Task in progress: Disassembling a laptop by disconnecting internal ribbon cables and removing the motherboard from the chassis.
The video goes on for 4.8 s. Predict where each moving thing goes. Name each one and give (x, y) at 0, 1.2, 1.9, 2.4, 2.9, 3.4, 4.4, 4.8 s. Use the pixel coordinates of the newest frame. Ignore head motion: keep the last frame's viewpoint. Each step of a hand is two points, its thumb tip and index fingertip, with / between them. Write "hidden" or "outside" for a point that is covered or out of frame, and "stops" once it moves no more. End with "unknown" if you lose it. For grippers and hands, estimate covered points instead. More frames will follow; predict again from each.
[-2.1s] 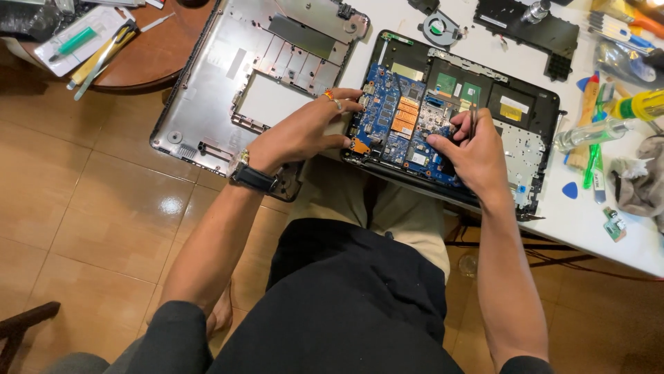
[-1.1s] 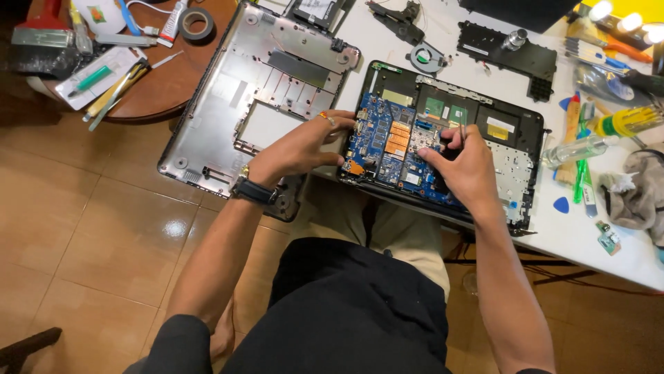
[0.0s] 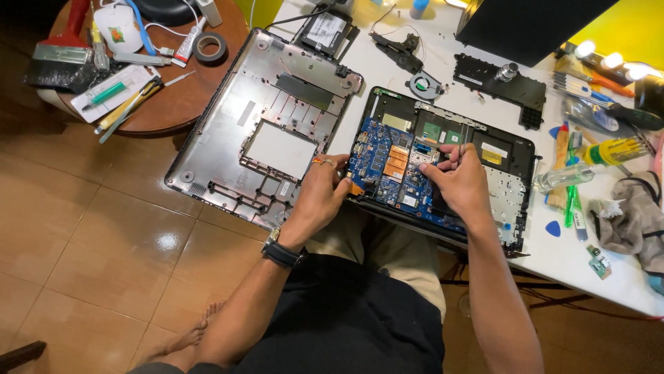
metal tweezers: (461, 152) (466, 159) (463, 160) (463, 162) (456, 163) (458, 167) (446, 162) (448, 162)
left hand: (348, 180)/(346, 160) (358, 139)/(360, 121) (361, 128)/(369, 118) (363, 131)/(370, 115) (354, 163)/(365, 129) (350, 180)/(361, 144) (354, 192)/(364, 149) (346, 181)/(360, 149)
right hand: (423, 165)/(451, 162) (427, 172)/(455, 173) (425, 174)/(455, 173) (423, 175)/(452, 176) (414, 187)/(445, 176) (415, 185)/(450, 180) (406, 184)/(442, 177) (406, 181)/(442, 178)

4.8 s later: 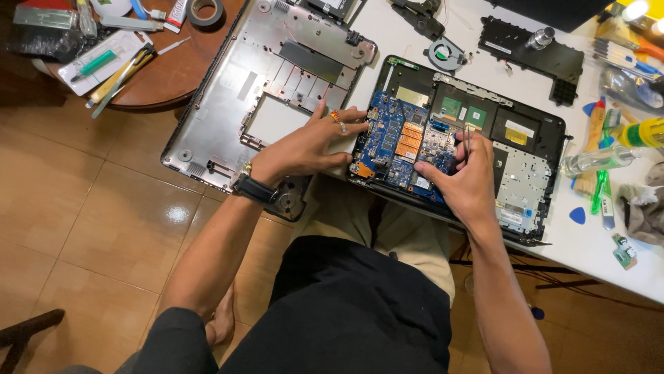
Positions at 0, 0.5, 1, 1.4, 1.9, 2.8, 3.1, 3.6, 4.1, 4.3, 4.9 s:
metal tweezers: (466, 141) (470, 140) (468, 141) (464, 140) (466, 140) (463, 135) (460, 137) (461, 137) (457, 138) (456, 137) (486, 147)
left hand: (354, 162)/(370, 126) (355, 175)/(368, 127) (352, 176)/(369, 128) (357, 175)/(370, 127) (363, 173)/(371, 127) (360, 137)/(372, 115) (365, 143)/(374, 110) (356, 143)/(369, 114) (364, 179)/(370, 116) (366, 157)/(370, 114) (380, 123)/(383, 101)
right hand: (418, 162)/(459, 159) (423, 161)/(462, 157) (421, 163)/(459, 157) (419, 163)/(456, 157) (418, 164)/(458, 157) (419, 158)/(458, 152) (416, 161)/(455, 154) (416, 158)/(455, 155) (417, 161)/(454, 156) (416, 162)/(452, 158) (450, 153)/(477, 162)

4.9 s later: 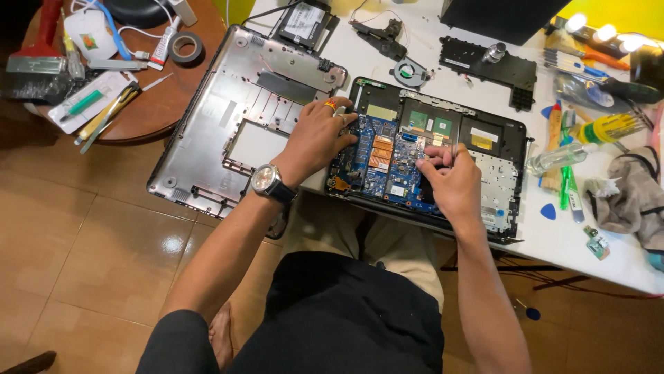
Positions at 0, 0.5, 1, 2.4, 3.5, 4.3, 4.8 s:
metal tweezers: (451, 154) (441, 157) (439, 152) (429, 135) (434, 129) (448, 146) (452, 188)
left hand: (353, 139)/(355, 119) (364, 122)/(365, 118) (355, 113)/(364, 109) (392, 123)/(404, 114) (369, 131)/(358, 86) stops
right hand: (420, 162)/(445, 168) (418, 165)/(438, 175) (418, 167)/(437, 172) (423, 141)/(423, 131) (434, 126)/(433, 126) (449, 151)/(450, 144) (458, 187)/(455, 186)

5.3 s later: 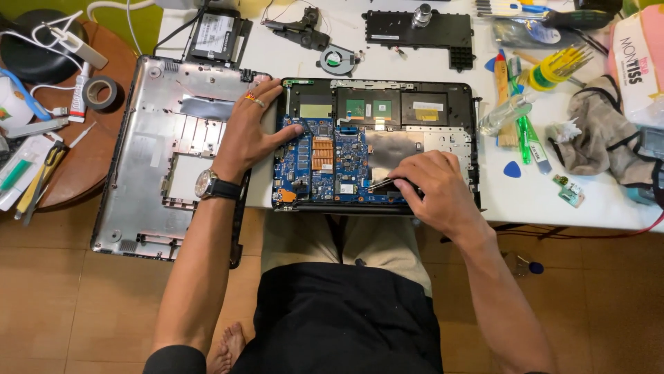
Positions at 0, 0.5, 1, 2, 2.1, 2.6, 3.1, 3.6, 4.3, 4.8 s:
metal tweezers: (392, 181) (392, 173) (375, 183) (433, 137) (435, 127) (396, 134) (384, 136) (377, 137) stops
right hand: (393, 180)/(393, 178) (388, 175)/(390, 171) (375, 188)/(368, 181) (439, 137)/(460, 116) (448, 120)/(459, 110) (398, 132)/(398, 110) (381, 134)/(391, 108) (378, 138)/(383, 112) stops

